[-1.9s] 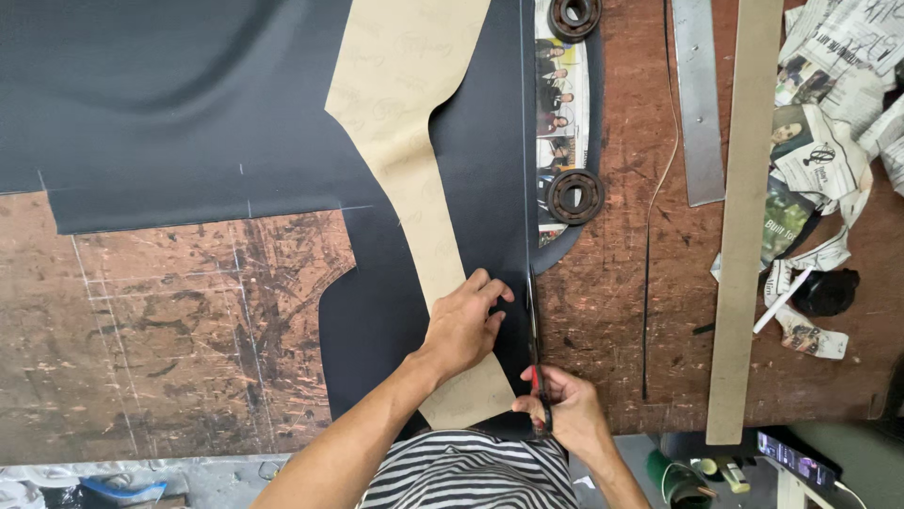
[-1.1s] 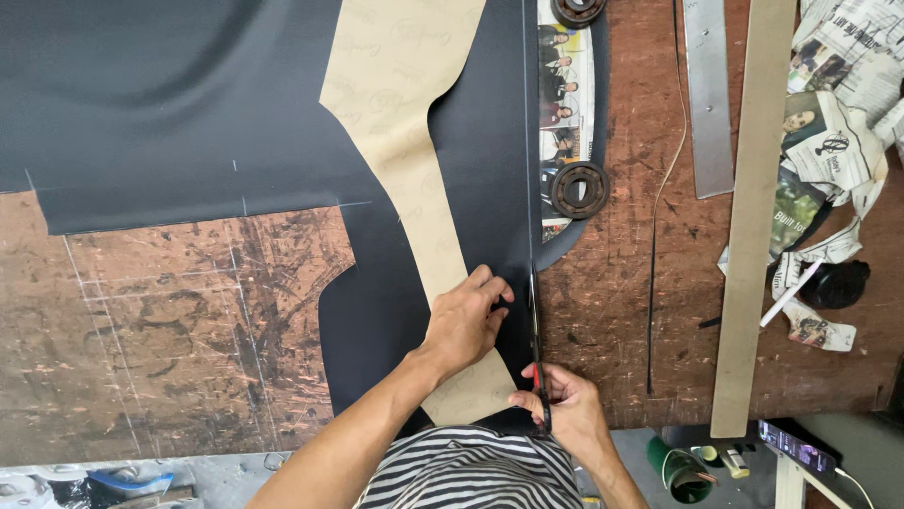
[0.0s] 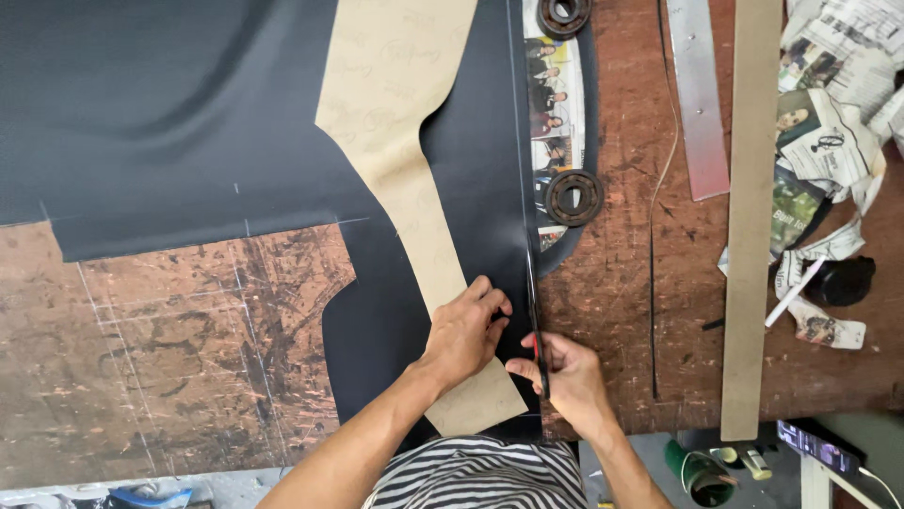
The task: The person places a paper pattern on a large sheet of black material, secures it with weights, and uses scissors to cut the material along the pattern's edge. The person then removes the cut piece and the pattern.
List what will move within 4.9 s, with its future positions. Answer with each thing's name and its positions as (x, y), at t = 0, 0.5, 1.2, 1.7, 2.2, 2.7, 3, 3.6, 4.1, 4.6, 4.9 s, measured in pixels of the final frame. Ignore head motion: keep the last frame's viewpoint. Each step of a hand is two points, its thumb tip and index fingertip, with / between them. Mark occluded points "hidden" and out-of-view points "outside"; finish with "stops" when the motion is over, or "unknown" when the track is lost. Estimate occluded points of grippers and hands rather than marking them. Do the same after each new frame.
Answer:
red and black handled scissors: (537, 320) (536, 288) (534, 256) (532, 218) (528, 169) (527, 120) (523, 103) (517, 62) (552, 108) (572, 150) (577, 143)
left hand: (501, 324)/(503, 313) (500, 324)/(503, 313) (499, 319)/(503, 306) (502, 317)/(504, 309) (501, 315)/(504, 308) (498, 318)/(503, 311) (497, 319)/(502, 312) (494, 320)/(499, 313) (497, 314)/(500, 308) (547, 221)/(552, 130) (548, 219)/(554, 129)
right hand: (511, 370)/(522, 352) (510, 338)/(519, 323) (509, 301)/(519, 286) (506, 262)/(516, 251) (501, 209)/(513, 206) (498, 157)/(512, 162) (494, 135)/(509, 140) (485, 95)/(501, 103) (521, 148)/(547, 129) (560, 203)/(608, 144) (560, 199)/(610, 134)

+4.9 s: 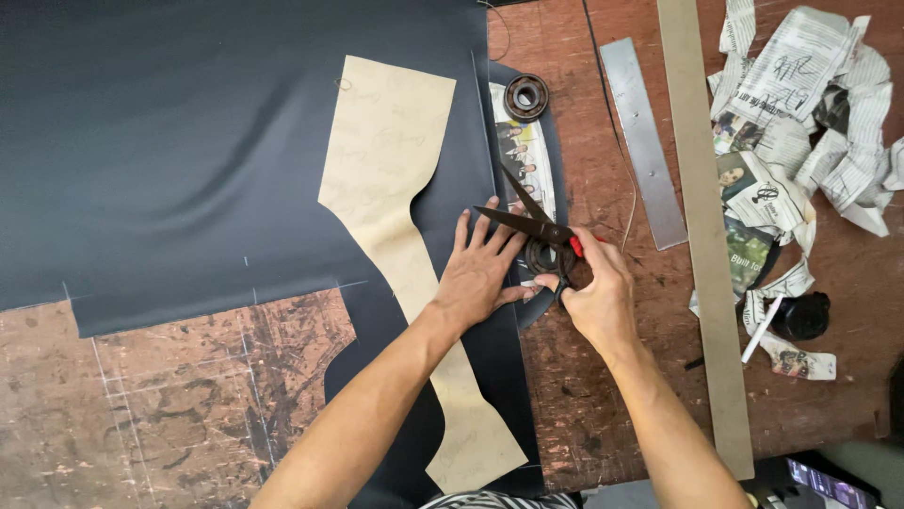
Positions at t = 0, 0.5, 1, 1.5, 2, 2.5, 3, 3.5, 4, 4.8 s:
red and black handled scissors: (548, 233) (538, 246) (577, 172) (521, 79) (555, 74) (529, 128) (609, 180) (527, 428) (478, 391) (463, 370)
shiny ball bearing weight: (525, 98) (525, 98) (525, 98) (526, 108) (548, 110) (520, 157) (493, 132) stops
left hand: (530, 297)/(528, 222) (527, 305)/(527, 219) (552, 283)/(526, 199) (541, 193)/(531, 148) (507, 168)/(519, 125) (495, 131)/(501, 72) (533, 250)/(535, 199) (496, 306)/(554, 253) (531, 303)/(555, 261) (505, 305)/(542, 258)
right hand: (539, 280)/(574, 227) (535, 287)/(560, 232) (559, 219)/(595, 167) (527, 133)/(552, 69) (553, 127)/(578, 68) (533, 165)/(550, 108) (574, 227)/(600, 183) (513, 487)/(513, 453) (437, 418)/(441, 408) (417, 378)/(419, 385)

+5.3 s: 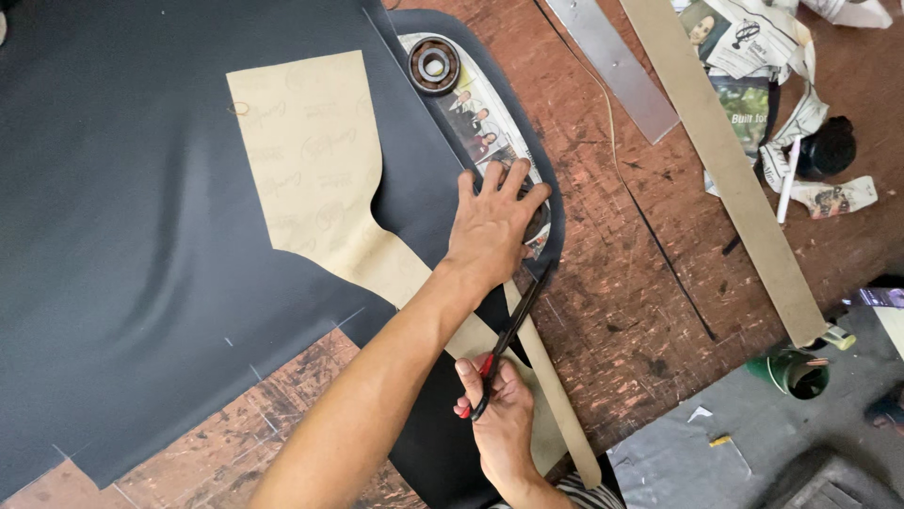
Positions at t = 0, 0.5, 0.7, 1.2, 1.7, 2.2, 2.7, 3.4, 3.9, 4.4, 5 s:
red and black handled scissors: (507, 338) (516, 332) (518, 332) (532, 328) (546, 320) (560, 307) (576, 294) (593, 277) (599, 263) (606, 248) (602, 233)
left hand: (522, 255)/(547, 190) (520, 255)/(545, 191) (521, 254)/(545, 191) (527, 253)/(550, 189) (530, 252)/(555, 186) (535, 249)/(561, 184) (539, 242)/(566, 178) (541, 242)/(563, 164) (540, 239)/(565, 162) (543, 241)/(564, 156) (542, 243)/(554, 148)
right hand: (463, 366)/(469, 370) (472, 364)/(482, 366) (476, 365)/(487, 367) (493, 361)/(503, 361) (508, 356)/(520, 352) (526, 349)/(538, 342) (548, 339)/(559, 332) (571, 324)/(580, 314) (583, 314)/(590, 302) (590, 299)/(598, 287) (592, 287)/(598, 273)

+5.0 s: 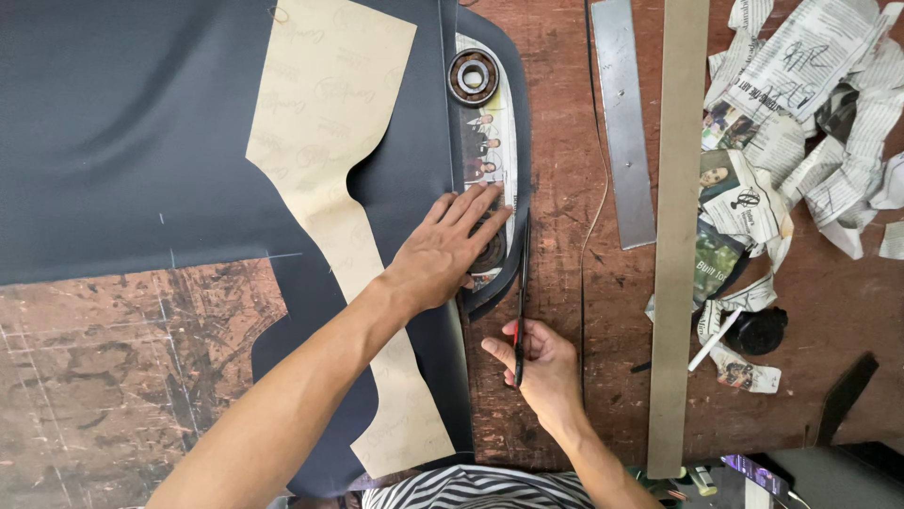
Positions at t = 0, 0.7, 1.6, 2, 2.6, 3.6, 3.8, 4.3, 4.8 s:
red and black handled scissors: (521, 301) (526, 281) (534, 256) (534, 233) (536, 210) (536, 193) (539, 192) (541, 169) (545, 149)
left hand: (463, 285)/(508, 206) (461, 285)/(506, 203) (468, 282)/(507, 201) (470, 282)/(507, 199) (468, 283)/(504, 198) (495, 93)/(487, 64) (493, 93)/(487, 60) (487, 91)/(480, 50) (502, 94)/(478, 43)
right hand: (488, 345)/(502, 334) (493, 325)/(508, 313) (503, 300)/(516, 289) (503, 277)/(515, 264) (508, 257)/(520, 246) (510, 241)/(522, 231) (513, 240)/(524, 229) (520, 223)/(529, 212) (532, 202)/(539, 193)

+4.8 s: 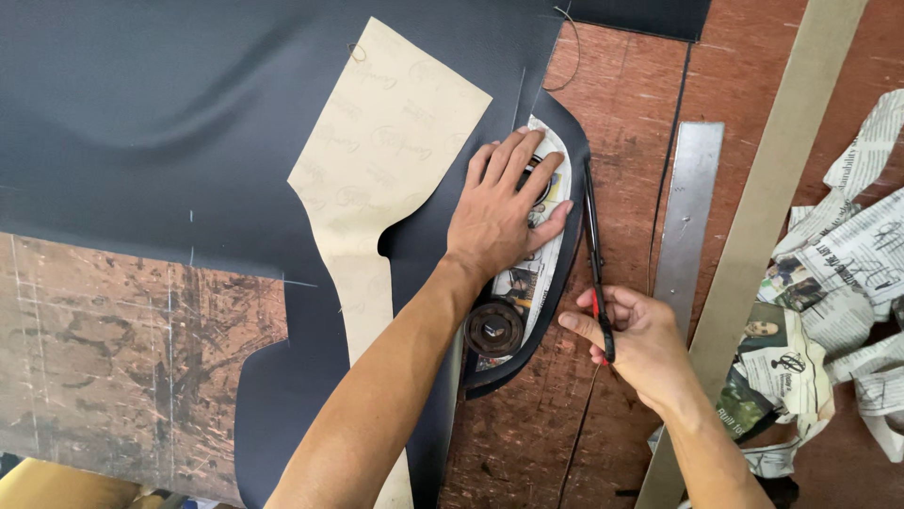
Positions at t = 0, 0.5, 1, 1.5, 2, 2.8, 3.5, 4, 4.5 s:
red and black handled scissors: (596, 269) (596, 226) (608, 199) (622, 174) (633, 157) (627, 124) (608, 105) (605, 91) (598, 416)
left hand: (566, 208)/(556, 155) (561, 200)/(551, 147) (562, 199)/(548, 141) stops
right hand: (567, 321)/(577, 308) (581, 303)/(588, 287) (597, 287)/(609, 272) (615, 272)/(628, 253) (637, 260)/(651, 235) (650, 234)/(663, 203) (649, 216)/(657, 186) (636, 205)/(634, 180) (580, 416)/(612, 382)

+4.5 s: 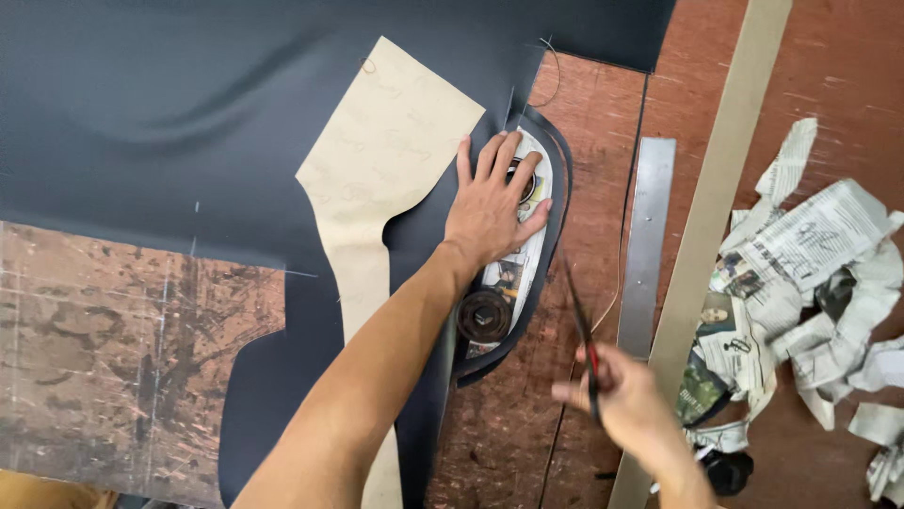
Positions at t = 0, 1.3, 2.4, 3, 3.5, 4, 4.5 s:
red and black handled scissors: (586, 344) (613, 476) stops
rusty ball bearing weight: (484, 317) (519, 300) (599, 304) stops
curved newspaper pattern: (514, 259) (514, 259) (539, 228) (562, 211) (557, 207) (455, 183) (447, 201)
white marking pen: hidden (720, 488) (716, 448) (621, 411) (566, 420) (543, 393) (511, 394)
left hand: (548, 206)/(535, 155) (506, 399)/(511, 376) (515, 316)/(504, 273) (504, 268)/(514, 236) (532, 275)/(498, 245) (442, 266)/(411, 227) (486, 343)/(509, 266)
right hand: (558, 389)/(584, 363) (506, 327)/(538, 273) (693, 443)/(716, 440) (622, 395)/(621, 367) (556, 401)/(559, 380) (537, 357)/(533, 337) (511, 349)/(508, 329)

